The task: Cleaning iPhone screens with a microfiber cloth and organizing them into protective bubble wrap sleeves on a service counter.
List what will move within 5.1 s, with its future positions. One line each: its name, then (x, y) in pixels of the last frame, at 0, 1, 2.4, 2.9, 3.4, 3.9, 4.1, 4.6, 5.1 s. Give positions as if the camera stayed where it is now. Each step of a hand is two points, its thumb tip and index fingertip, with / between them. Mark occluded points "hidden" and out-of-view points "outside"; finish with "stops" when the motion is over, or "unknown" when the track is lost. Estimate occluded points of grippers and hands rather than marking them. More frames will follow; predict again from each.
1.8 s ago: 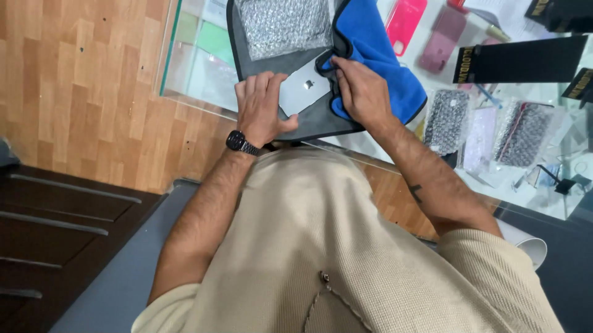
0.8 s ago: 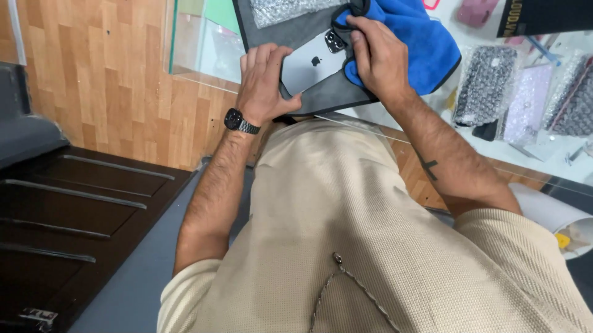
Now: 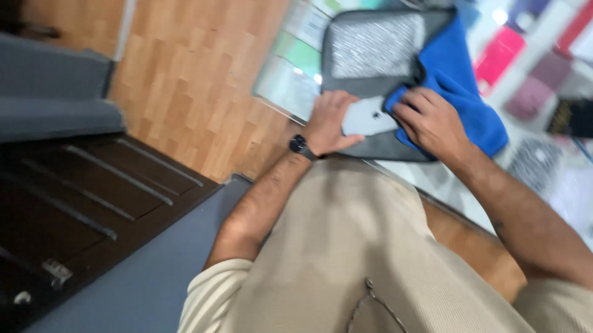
gray iPhone: (372, 116) (367, 117) (374, 121) (378, 129) (370, 129) (374, 125) (369, 126) (373, 123) (371, 122)
blue and gray microfiber cloth: (434, 79) (423, 82) (437, 41) (441, 76) (434, 92) (435, 85) (431, 95) (430, 98) (423, 101)
right hand: (394, 113)/(396, 110) (392, 117)/(383, 107) (405, 77)/(411, 73) (411, 112)/(413, 106) (404, 132)/(409, 129) (401, 123)/(406, 117) (388, 130)/(394, 124) (401, 137)/(404, 134) (391, 148)/(393, 135)

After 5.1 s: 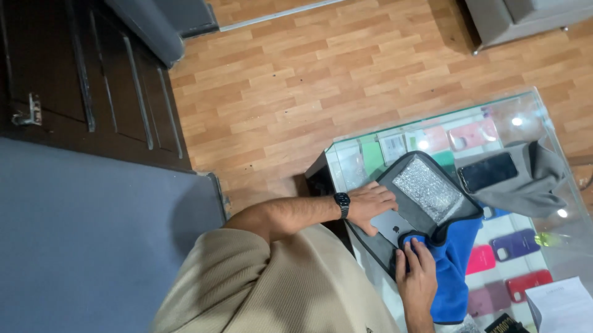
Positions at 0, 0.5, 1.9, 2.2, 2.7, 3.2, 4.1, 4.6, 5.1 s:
gray iPhone: (393, 227) (385, 222) (400, 225) (389, 212) (383, 211) (392, 227) stops
left hand: (375, 235)/(396, 210) (373, 234)/(394, 210) (375, 227)/(406, 204) (374, 225)/(411, 201) (374, 226)/(405, 197) (374, 234)/(403, 204) stops
right hand: (400, 254)/(407, 246) (383, 249)/(381, 241) (406, 247)/(407, 244) (388, 231)/(389, 228) (393, 228)/(395, 227) (405, 251)/(407, 243) (409, 250)/(409, 239) (412, 249)/(414, 239) (411, 248)/(414, 237)

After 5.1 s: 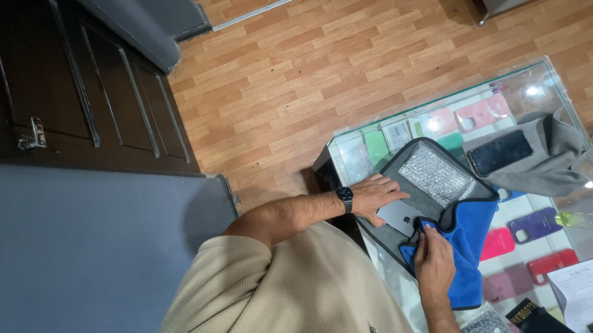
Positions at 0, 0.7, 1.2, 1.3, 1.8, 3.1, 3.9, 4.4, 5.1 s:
gray iPhone: (403, 217) (403, 217) (402, 214) (402, 216) (402, 216) (401, 213) (410, 211) (409, 208) (411, 206)
blue and gray microfiber cloth: (457, 227) (457, 224) (456, 221) (458, 224) (458, 224) (460, 225) (466, 224) (470, 222) (472, 219)
right hand: (423, 237)/(426, 226) (425, 232)/(427, 227) (424, 225)/(429, 223) (426, 228)/(431, 226) (420, 226)/(425, 224) (426, 233)/(429, 226) (428, 223)/(429, 218) (433, 220)/(435, 213) (436, 222)/(439, 218)

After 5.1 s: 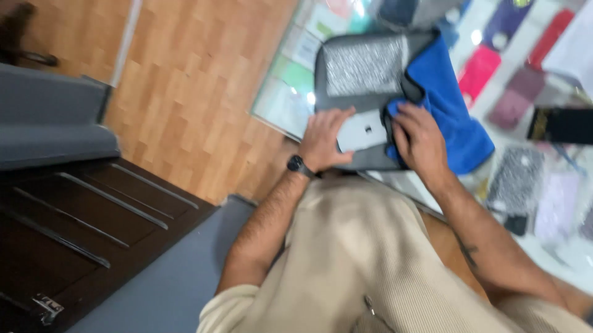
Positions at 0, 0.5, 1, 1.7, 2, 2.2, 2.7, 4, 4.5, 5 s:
blue and gray microfiber cloth: (426, 100) (421, 104) (420, 99) (428, 108) (425, 113) (424, 117) (421, 110) (399, 115) (438, 117) (450, 125)
left hand: (353, 155)/(355, 113) (352, 159)/(353, 115) (350, 158)/(350, 115) (350, 159)/(352, 116) (350, 158)/(353, 115) (352, 157)/(356, 113) (352, 158)/(356, 113) (343, 157)/(345, 106) (348, 156)/(351, 110) (350, 156)/(352, 111)
right hand: (395, 128)/(396, 123) (385, 141)/(384, 135) (391, 129)/(396, 130) (395, 137)/(400, 134) (382, 144)/(382, 134) (382, 145)/(380, 131) (381, 145)/(374, 133) (341, 171)/(343, 148) (400, 150)/(409, 134) (418, 141)/(412, 130)

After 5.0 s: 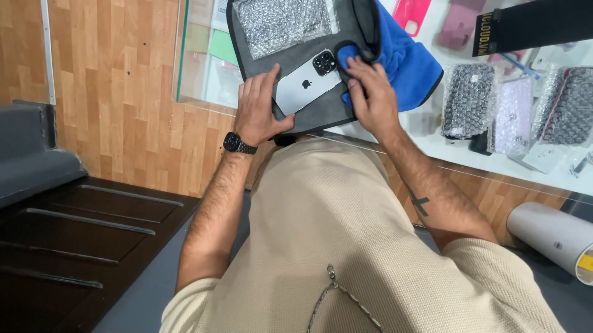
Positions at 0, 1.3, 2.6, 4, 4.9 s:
gray iPhone: (307, 83) (308, 83) (325, 96) (289, 86) (289, 74)
blue and gray microfiber cloth: (382, 54) (379, 47) (384, 55) (352, 60) (334, 57)
left hand: (292, 116)/(277, 66) (292, 117)/(275, 64) (305, 126)/(289, 67) (291, 107)/(270, 54) (292, 109)/(265, 52)
right hand: (353, 82)/(345, 71) (366, 79)/(356, 64) (410, 51)/(405, 45) (309, 91)/(299, 80) (300, 103)/(290, 97)

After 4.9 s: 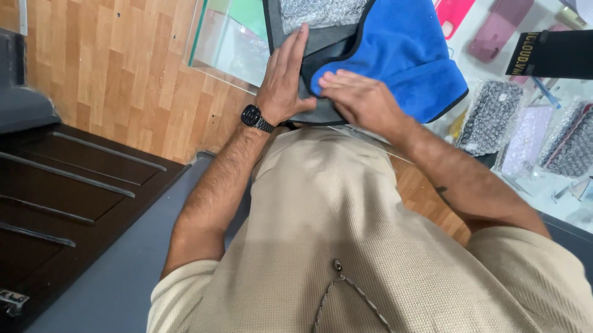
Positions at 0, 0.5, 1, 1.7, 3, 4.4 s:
gray iPhone: (322, 59) (332, 63) (338, 63) (311, 80) (328, 70) (325, 69)
blue and gray microfiber cloth: (380, 52) (394, 42) (409, 44) (380, 49) (381, 38) (374, 46)
right hand: (332, 94)/(321, 86) (361, 77)/(348, 68) (366, 70)/(357, 59) (329, 80)/(316, 65) (355, 73)/(344, 67) (351, 98)/(330, 86)

